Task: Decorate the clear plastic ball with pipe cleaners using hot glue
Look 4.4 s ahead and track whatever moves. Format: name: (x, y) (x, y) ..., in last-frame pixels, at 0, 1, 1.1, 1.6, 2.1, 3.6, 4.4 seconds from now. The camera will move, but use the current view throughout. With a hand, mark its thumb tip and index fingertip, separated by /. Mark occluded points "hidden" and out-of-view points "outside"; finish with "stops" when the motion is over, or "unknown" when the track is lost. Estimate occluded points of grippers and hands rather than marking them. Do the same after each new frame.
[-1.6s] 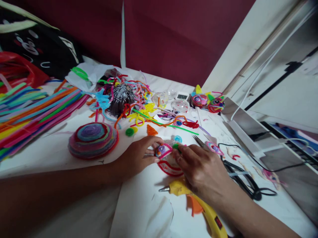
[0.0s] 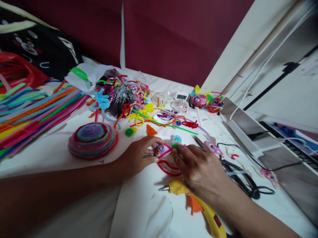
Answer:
yellow hot glue gun: (191, 193) (191, 193) (191, 193) (191, 193) (191, 193) (195, 188) (203, 187)
left hand: (156, 158)/(164, 144) (157, 159)/(163, 144) (157, 159)/(163, 144) (157, 158)/(168, 146) (158, 158)/(168, 147) (157, 158)/(170, 145) (158, 157)/(171, 148)
right hand: (180, 161)/(175, 158) (180, 160)/(175, 157) (180, 161)/(175, 157) (180, 161)/(175, 157) (182, 160)/(175, 152) (201, 202)/(204, 200) (212, 203)/(214, 210)

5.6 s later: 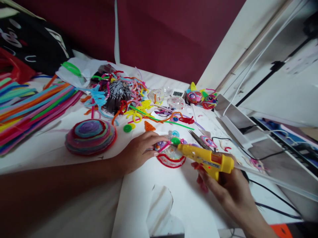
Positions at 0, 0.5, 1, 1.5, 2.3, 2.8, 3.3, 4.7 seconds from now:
yellow hot glue gun: (207, 160) (204, 160) (201, 159) (199, 158) (200, 159) (205, 160) (202, 159) (202, 160)
right hand: (203, 171)/(206, 163) (201, 172)/(201, 169) (200, 171)/(200, 164) (201, 169)/(199, 164) (201, 169)/(199, 164) (204, 171)/(201, 167) (202, 172)/(199, 167) (202, 171)/(200, 165)

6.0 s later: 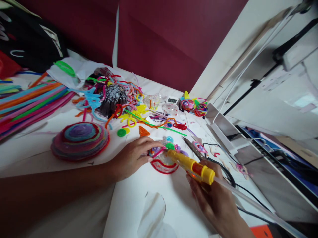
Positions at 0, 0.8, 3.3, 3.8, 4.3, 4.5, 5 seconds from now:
yellow hot glue gun: (192, 167) hidden hidden hidden (183, 188) stops

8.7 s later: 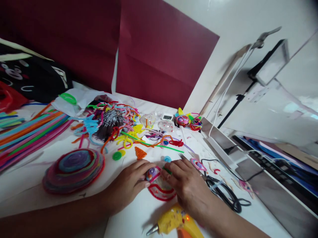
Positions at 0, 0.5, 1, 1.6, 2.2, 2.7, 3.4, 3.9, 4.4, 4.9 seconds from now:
right hand: (168, 181)/(159, 173) (166, 180)/(159, 173) (168, 179)/(161, 176) (170, 181)/(161, 176) (176, 175)/(169, 163) (169, 184)/(162, 169) (167, 186)/(162, 179) (166, 192)/(160, 181) (166, 192)/(161, 181) (170, 193)/(162, 177)

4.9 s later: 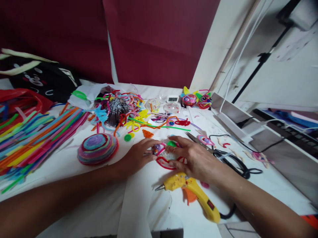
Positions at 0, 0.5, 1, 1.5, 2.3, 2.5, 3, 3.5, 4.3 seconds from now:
clear plastic ball decorated with pipe cleaners: (168, 155) (170, 154) (169, 155) (171, 153) (179, 129) (181, 125) (185, 125) (189, 127) (189, 130)
left hand: (156, 157)/(162, 145) (157, 156)/(160, 146) (158, 157)/(161, 145) (159, 155)/(162, 142) (171, 127)/(163, 108) (174, 123)/(165, 107) (183, 127)/(174, 109) (181, 133)/(184, 105) (176, 141)/(185, 115)
right hand: (172, 162)/(164, 151) (176, 165)/(165, 148) (176, 166)/(165, 146) (177, 164)/(167, 144) (186, 142)/(186, 121) (187, 141)/(191, 118) (189, 142)/(204, 119) (193, 145)/(211, 124) (194, 150)/(205, 131)

